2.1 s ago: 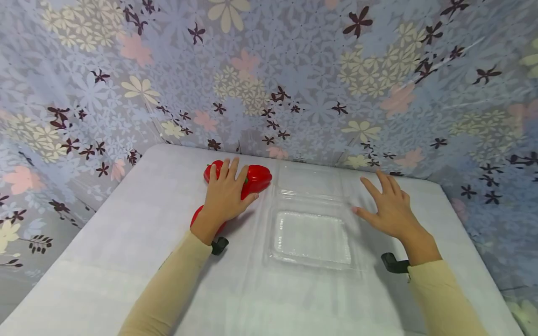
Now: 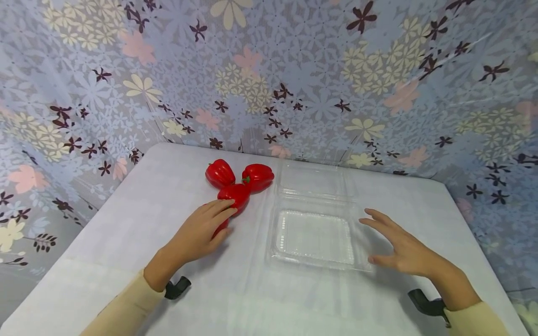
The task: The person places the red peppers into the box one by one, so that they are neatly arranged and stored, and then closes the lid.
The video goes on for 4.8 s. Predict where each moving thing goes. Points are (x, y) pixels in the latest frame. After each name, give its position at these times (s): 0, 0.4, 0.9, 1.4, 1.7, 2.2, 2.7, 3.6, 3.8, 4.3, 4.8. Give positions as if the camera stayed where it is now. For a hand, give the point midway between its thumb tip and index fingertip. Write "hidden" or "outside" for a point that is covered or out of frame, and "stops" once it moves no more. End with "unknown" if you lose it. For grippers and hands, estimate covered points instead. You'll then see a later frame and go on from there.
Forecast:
red bell pepper: (219, 225) (219, 225) (222, 220) (217, 219) (218, 219) (220, 218) (223, 216) (216, 204) (224, 203) (240, 197) (253, 193)
left hand: (241, 221) (235, 215) (228, 215) (224, 221) (224, 221) (223, 221) (224, 219) (218, 206) (228, 205) (247, 199) (261, 195)

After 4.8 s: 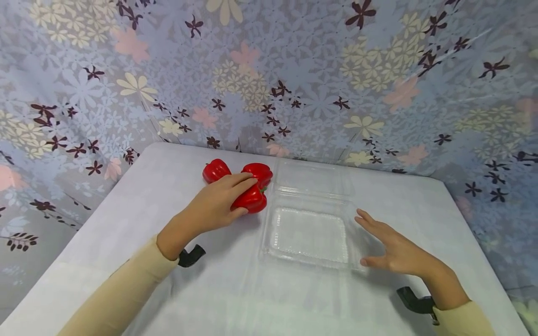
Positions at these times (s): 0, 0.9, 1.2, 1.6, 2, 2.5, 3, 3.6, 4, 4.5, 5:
red bell pepper: (250, 198) (286, 199) (292, 202) (300, 205) (303, 210) (306, 215) (311, 217) (319, 219) (320, 220) (327, 219) (329, 219)
left hand: (259, 195) (296, 196) (302, 200) (310, 203) (313, 207) (316, 211) (320, 215) (328, 216) (328, 217) (332, 218) (334, 218)

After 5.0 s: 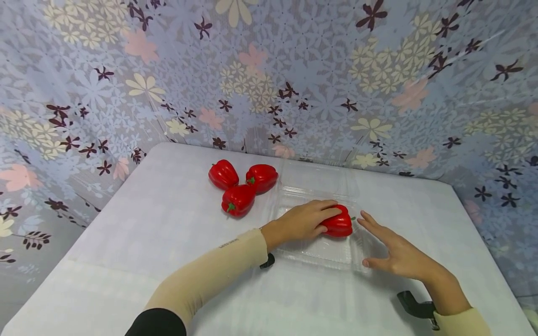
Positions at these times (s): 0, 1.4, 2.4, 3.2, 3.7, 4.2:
red bell pepper: (238, 200) (238, 200) (241, 200) (240, 208) (241, 209) (244, 212)
left hand: (340, 221) (305, 197) (250, 201) (250, 203) (248, 206) (252, 209)

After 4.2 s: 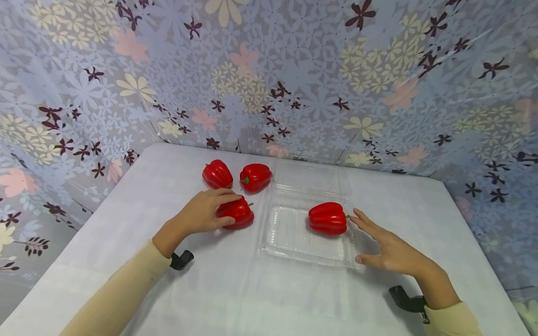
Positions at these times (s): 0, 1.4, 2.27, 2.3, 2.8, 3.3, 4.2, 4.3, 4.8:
red bell pepper: (236, 212) (237, 207) (240, 207) (240, 207) (244, 207) (249, 209) (266, 206) (267, 206) (277, 204)
left hand: (245, 209) (248, 207) (250, 206) (250, 206) (253, 207) (257, 210) (274, 205) (276, 205) (287, 205)

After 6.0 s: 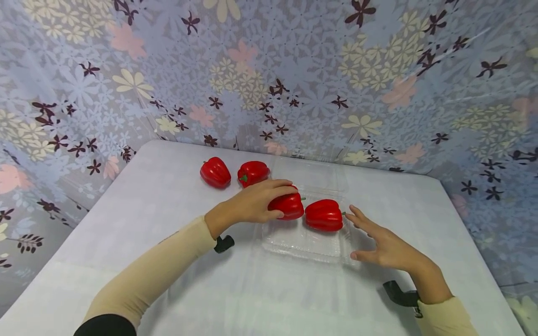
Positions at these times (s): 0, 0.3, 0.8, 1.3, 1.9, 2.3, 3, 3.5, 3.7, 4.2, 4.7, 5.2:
left hand: (296, 204) (297, 206) (299, 205) (298, 208) (298, 210) (298, 210) (276, 186) (230, 162) (214, 160) (214, 164) (223, 166) (223, 167)

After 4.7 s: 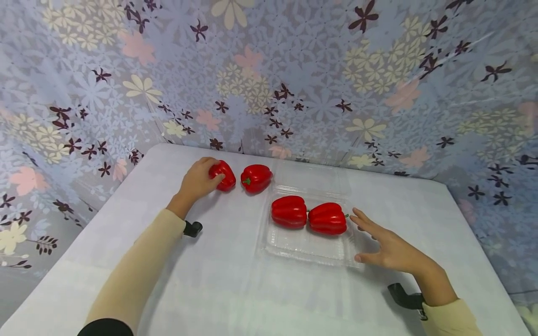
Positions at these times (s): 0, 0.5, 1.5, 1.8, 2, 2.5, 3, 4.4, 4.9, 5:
red bell pepper: (222, 175) (221, 175) (224, 179) (225, 180) (225, 180) (225, 180) (225, 180) (220, 188) (235, 194) (239, 196)
left hand: (229, 169) (228, 169) (231, 172) (231, 175) (234, 177) (235, 177) (234, 178) (226, 185) (242, 194) (244, 195)

